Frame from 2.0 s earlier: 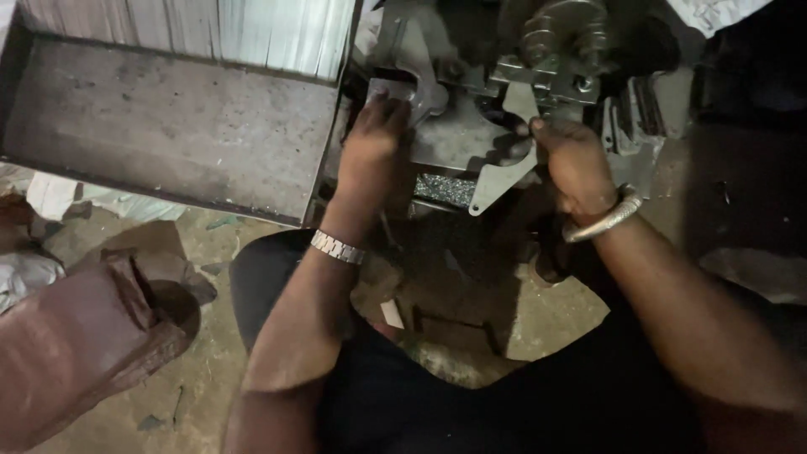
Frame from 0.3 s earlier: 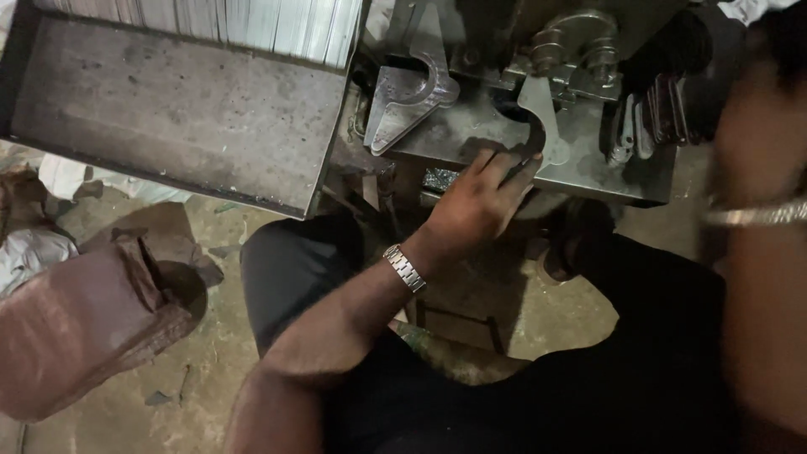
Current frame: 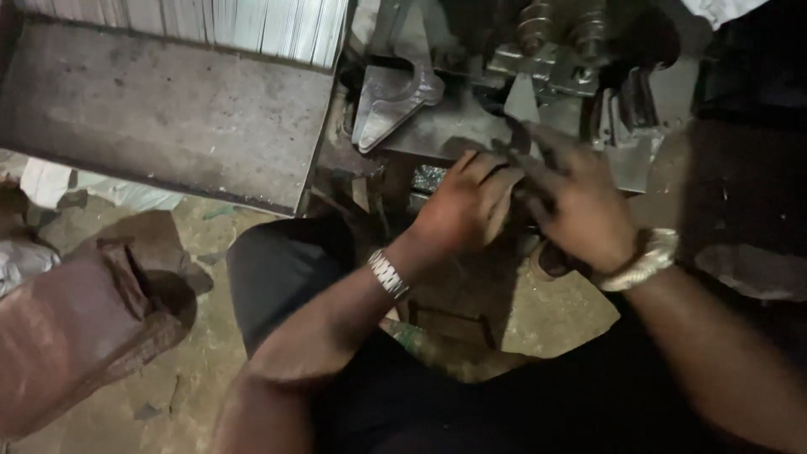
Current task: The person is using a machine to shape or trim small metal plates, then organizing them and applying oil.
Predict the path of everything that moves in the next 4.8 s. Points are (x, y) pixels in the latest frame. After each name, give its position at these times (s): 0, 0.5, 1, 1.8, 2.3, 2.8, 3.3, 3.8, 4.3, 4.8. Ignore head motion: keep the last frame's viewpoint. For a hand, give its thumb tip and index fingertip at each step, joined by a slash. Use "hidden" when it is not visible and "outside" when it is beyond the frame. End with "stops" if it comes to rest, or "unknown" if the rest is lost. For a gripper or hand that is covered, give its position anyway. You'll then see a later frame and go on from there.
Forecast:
notched flat metal plate: (527, 124) (536, 147) (528, 142) (599, 150) hidden hidden hidden hidden hidden hidden
notched flat metal plate: (425, 82) (425, 82) (425, 82) (510, 141) (543, 169) (528, 162) (528, 178) (524, 132) (524, 130) (515, 140)
left hand: (508, 203)/(517, 166) (403, 120)/(406, 86) (400, 123)/(403, 95) (465, 194)/(475, 169) (476, 223)/(507, 192) (496, 224)/(509, 178) (425, 149)/(406, 103) (470, 183)/(449, 151) (490, 197)/(473, 208) (491, 198)/(490, 226)
right hand: (529, 199)/(510, 153) (541, 124)/(527, 142) (534, 113)/(518, 127) (628, 137)/(623, 138) (753, 47)/(751, 51) (599, 157)/(593, 142) (533, 166)/(522, 177) (529, 109)/(516, 127) (531, 107)/(524, 124) (523, 176)/(515, 146)

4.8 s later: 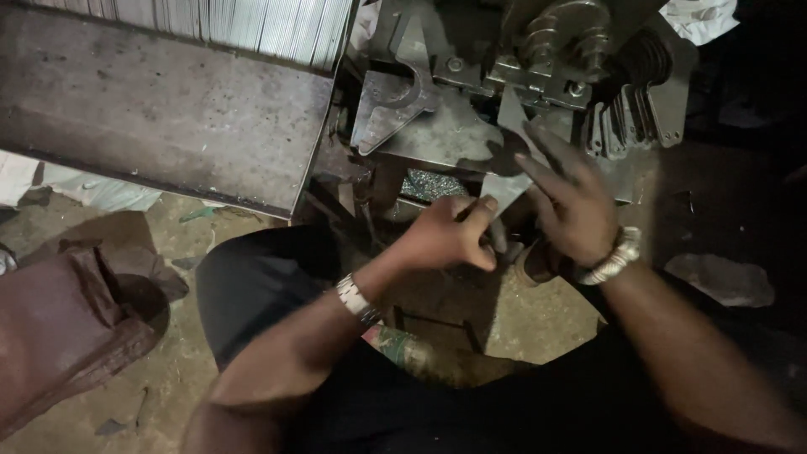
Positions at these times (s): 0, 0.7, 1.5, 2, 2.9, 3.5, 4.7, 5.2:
notched flat metal plate: (521, 154) (521, 152) (525, 154) (698, 137) (692, 105) (687, 83) (687, 83) hidden
notched flat metal plate: (422, 88) (422, 88) (489, 137) (523, 148) (534, 141) (527, 146) (531, 155) (695, 123)
notched flat metal plate: hidden hidden (427, 89) (427, 89) (427, 89) (427, 89) (515, 131) (531, 136)
left hand: (497, 209)/(494, 236) (395, 134)/(401, 103) (450, 178)/(460, 156) (493, 208)/(508, 182) (512, 199)/(524, 166) (388, 131)/(397, 89) (477, 198)/(498, 160) (502, 196)/(512, 166)
right hand: (526, 188)/(520, 159) (528, 124)/(515, 143) (536, 131)/(521, 151) (715, 126)/(719, 125) (650, 144)/(649, 122) (533, 125)/(526, 144) (544, 141)/(537, 152) (727, 123)/(729, 117)

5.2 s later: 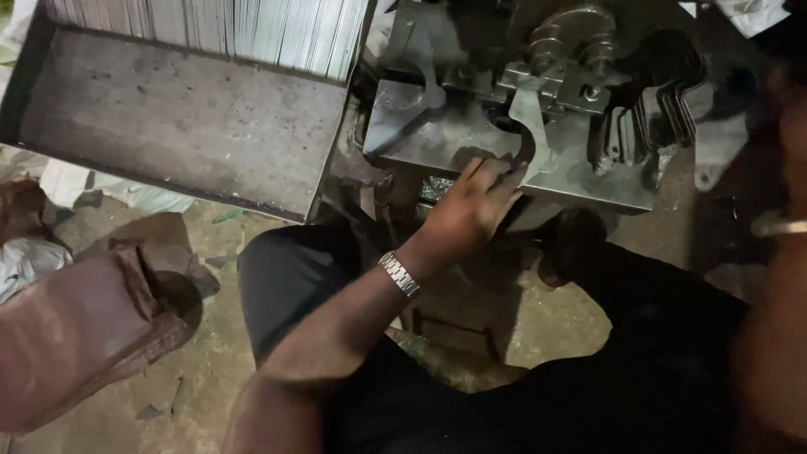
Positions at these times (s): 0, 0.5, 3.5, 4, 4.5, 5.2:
notched flat metal plate: (538, 144) (540, 146) hidden (748, 24) (674, 40) hidden
stack of punched metal plates: (648, 111) (648, 111) (648, 111) (648, 111) (648, 111) (653, 88)
left hand: (511, 204)/(521, 174) (512, 203)/(523, 163) (412, 129)/(413, 103) (382, 141)/(379, 107) (405, 127)/(399, 95) (576, 187)/(605, 142)
right hand: (763, 126)/(766, 120) (740, 169)/(746, 161) unknown

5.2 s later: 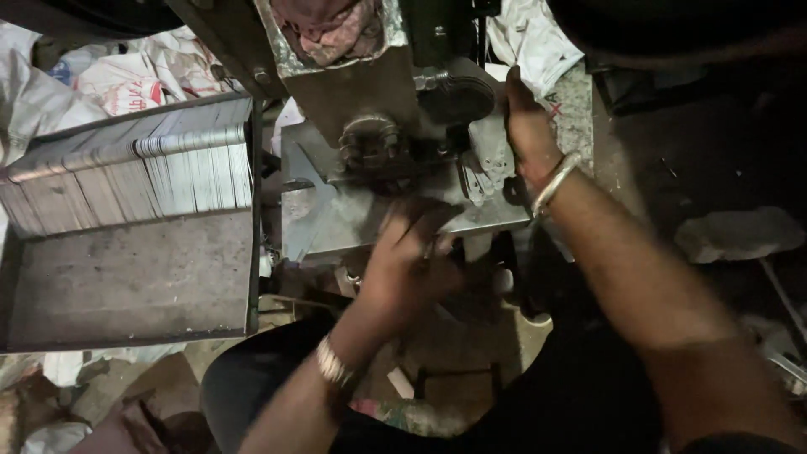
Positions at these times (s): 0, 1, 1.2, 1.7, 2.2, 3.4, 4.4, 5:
stack of punched metal plates: (483, 141) (478, 152) (475, 149) (506, 158) (501, 156) (478, 170) (471, 171) (472, 173)
left hand: (449, 245)/(448, 204) (490, 151)/(489, 104) (501, 160)/(503, 117) (521, 181)/(525, 158) (508, 155)/(512, 127) (458, 168)/(438, 120) (450, 147)/(449, 129) (451, 138)/(453, 129)
right hand: (519, 69)/(500, 75) (518, 93)/(499, 117) (527, 94)/(510, 116) (536, 101)/(499, 123) (519, 100)/(496, 118) (506, 126)/(511, 131) (466, 156)/(473, 117) (465, 153)/(481, 122)

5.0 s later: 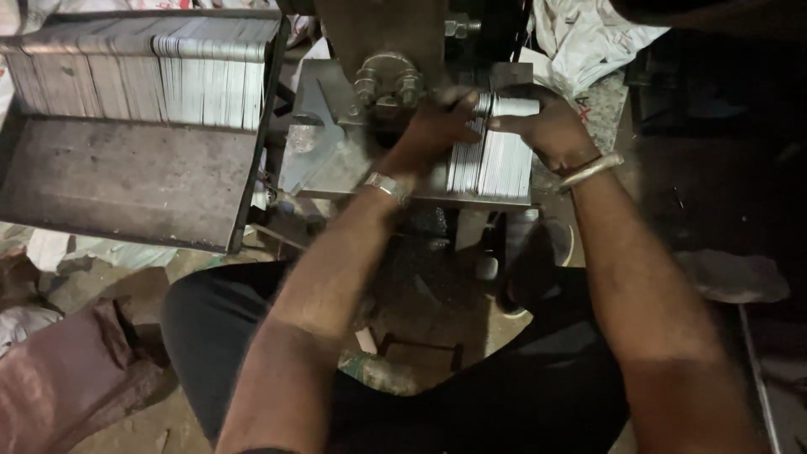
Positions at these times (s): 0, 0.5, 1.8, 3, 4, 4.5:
stack of punched metal plates: (493, 146) (490, 146) (495, 140) (489, 130) (511, 144) (498, 147)
left hand: (480, 107)/(484, 99) (481, 109)/(480, 99) (465, 107)/(476, 88) (444, 279)/(441, 241) (434, 309)/(442, 273) (433, 313)/(436, 270)
right hand: (491, 126)/(514, 99) (486, 129)/(512, 92) (485, 114)/(535, 94) (470, 116)/(560, 91) (477, 99)/(500, 110) (464, 112)/(486, 105)

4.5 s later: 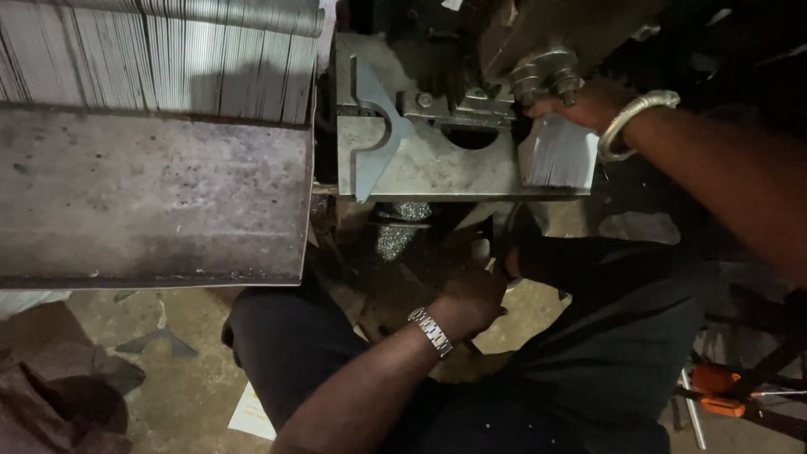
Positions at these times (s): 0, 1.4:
stack of punched metal plates: (560, 146) (608, 153)
left hand: (505, 316)/(496, 271) (453, 277)/(453, 274)
right hand: (532, 111)/(538, 101) (623, 143)/(608, 142)

